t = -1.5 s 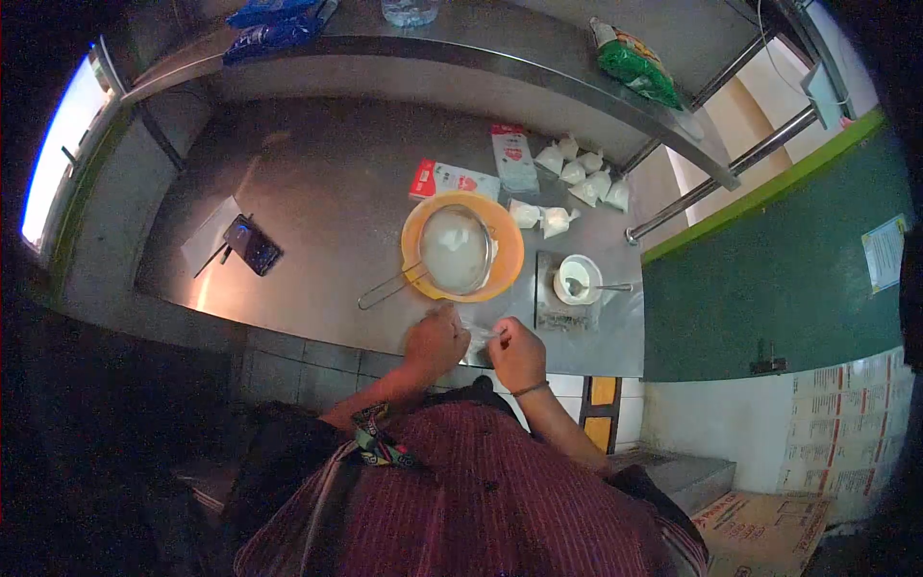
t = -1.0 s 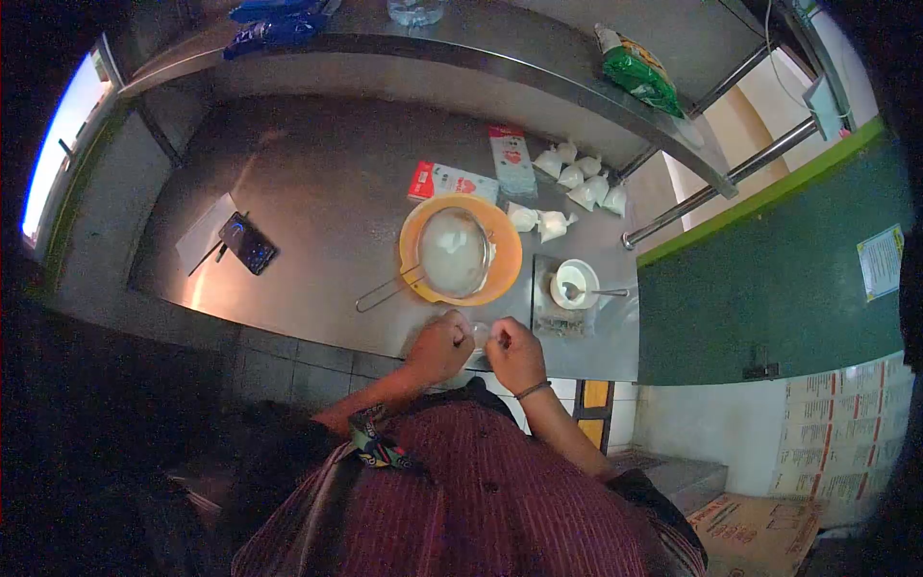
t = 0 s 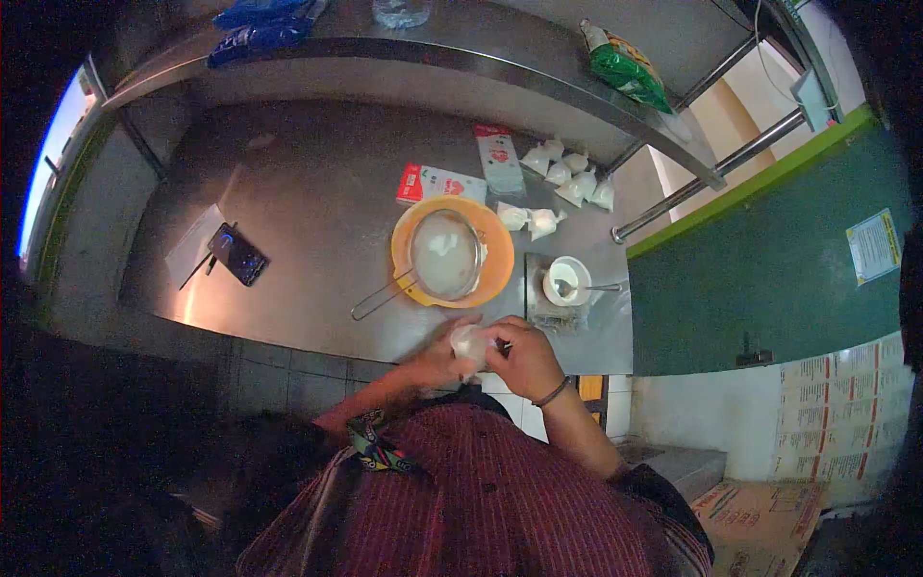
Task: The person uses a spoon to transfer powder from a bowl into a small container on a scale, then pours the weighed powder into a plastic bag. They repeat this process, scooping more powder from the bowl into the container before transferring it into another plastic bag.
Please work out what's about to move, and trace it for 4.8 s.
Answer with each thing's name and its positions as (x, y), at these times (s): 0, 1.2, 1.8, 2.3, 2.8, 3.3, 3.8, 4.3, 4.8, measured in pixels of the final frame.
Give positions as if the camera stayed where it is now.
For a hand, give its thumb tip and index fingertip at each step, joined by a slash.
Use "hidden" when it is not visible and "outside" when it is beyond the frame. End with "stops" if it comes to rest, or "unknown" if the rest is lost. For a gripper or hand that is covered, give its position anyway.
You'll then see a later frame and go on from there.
clear plastic bag: (467, 348) (529, 332) (531, 307) (537, 295) (556, 284) (560, 282) (546, 290) stops
metal spoon: (586, 287) (586, 287) (595, 284) (615, 276) (619, 266) (612, 279) (616, 270) (598, 281) (595, 285)
left hand: (480, 370)/(486, 324) (517, 304)/(537, 312) (518, 282)/(530, 286) (527, 273)/(536, 278) (543, 260)/(553, 266) (547, 256)/(564, 262) (528, 265)/(546, 271) (530, 271)/(546, 278) (531, 273)/(543, 276)
right hand: (491, 343)/(484, 327) (615, 300)/(627, 291) (616, 275)/(607, 273) (644, 270)/(637, 267) (650, 256)/(643, 254) (623, 276)/(616, 271) (644, 278)/(634, 273) (610, 289)/(604, 285) (621, 284)/(610, 279)

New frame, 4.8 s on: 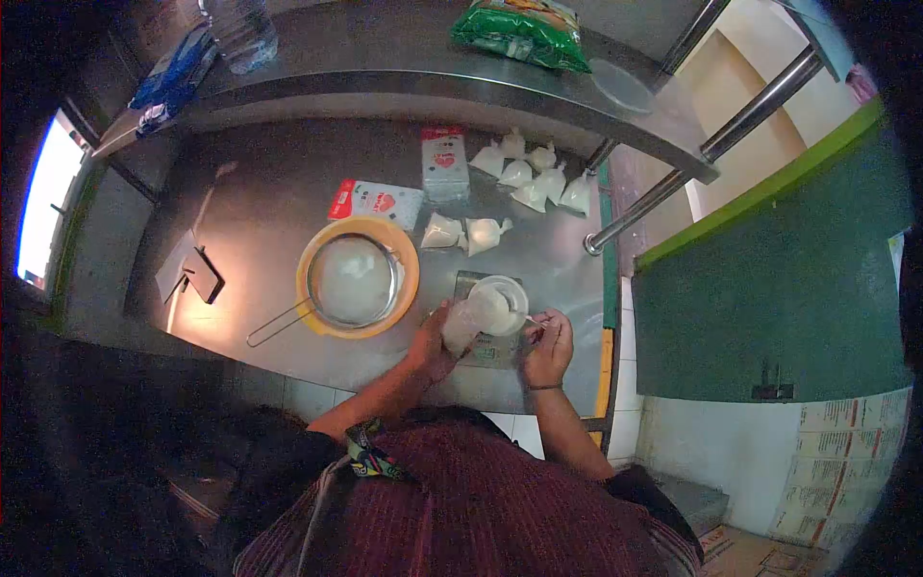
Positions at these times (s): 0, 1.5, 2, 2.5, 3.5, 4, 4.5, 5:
clear plastic bag: (463, 326) (467, 305) (470, 305) (461, 310) (467, 327) (469, 331) (455, 323) (457, 315)
metal spoon: (524, 316) (537, 295) (507, 297) (510, 309) (523, 317) (523, 324) (533, 315) (543, 305)
left hand: (442, 300)/(463, 302) (443, 277)/(461, 283) (464, 295)/(470, 292) (438, 281)/(469, 285) (442, 299)/(470, 307) (446, 303)/(469, 308) (433, 299)/(456, 303) (434, 289)/(454, 294)
right hand: (557, 316)/(546, 308) (594, 277)/(580, 272) (532, 289)/(521, 284) (556, 314)/(542, 306) (544, 316)/(536, 311) (553, 308)/(540, 307) (579, 305)/(565, 304) (599, 293)/(583, 295)

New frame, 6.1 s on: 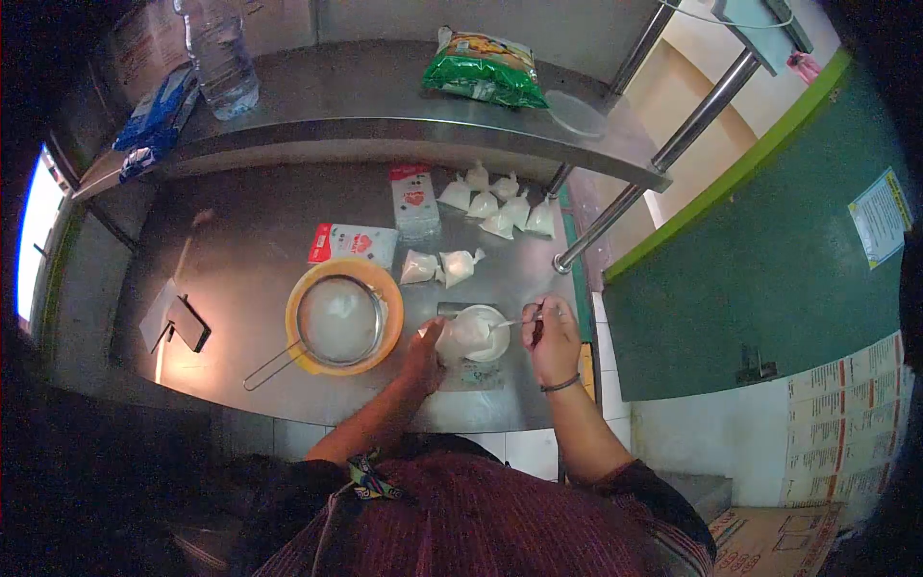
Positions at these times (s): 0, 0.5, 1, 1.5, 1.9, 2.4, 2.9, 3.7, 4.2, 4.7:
metal spoon: (511, 323) (481, 345) (474, 357) (491, 351) (490, 351) (495, 345) (516, 339) (505, 343) (507, 345) (526, 329)
left hand: (437, 316)/(452, 318) (428, 307)/(454, 313) (419, 310)/(453, 311) (432, 321)/(456, 321) (424, 313)/(458, 318) (425, 315)/(458, 319) (418, 316)/(454, 319) stops
right hand: (552, 296)/(539, 300) (501, 349)/(495, 346) (489, 365)/(484, 361) (521, 364)/(515, 357) (519, 355)/(511, 351) (525, 355)/(515, 351) (564, 342)/(548, 339) (527, 345)/(517, 339) (543, 338)/(533, 333) (574, 326)/(569, 319)

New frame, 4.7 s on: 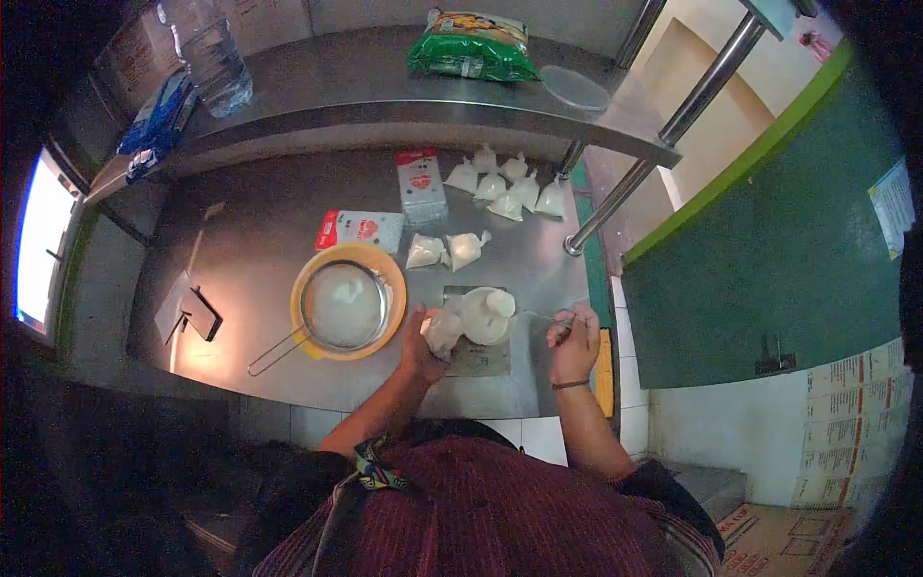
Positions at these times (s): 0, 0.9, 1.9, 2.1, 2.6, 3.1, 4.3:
clear plastic bag: (443, 330) (438, 331) (434, 336) (436, 333) (448, 322) (455, 316) (461, 322)
metal spoon: (531, 313) (520, 319) (512, 322) (517, 320) (525, 308) (519, 302) (485, 329)
left hand: (418, 302)/(442, 309) (410, 303)/(437, 307) (403, 311)/(427, 315) (405, 306)/(431, 312) (415, 296)/(442, 303) (415, 289)/(455, 293) (423, 291)/(464, 296)
right hand: (580, 310)/(575, 302) (559, 309)/(552, 303) (549, 309)/(543, 305) (557, 308)/(552, 304) (589, 292)/(582, 285) (570, 274)/(563, 269) (513, 347)/(504, 337)

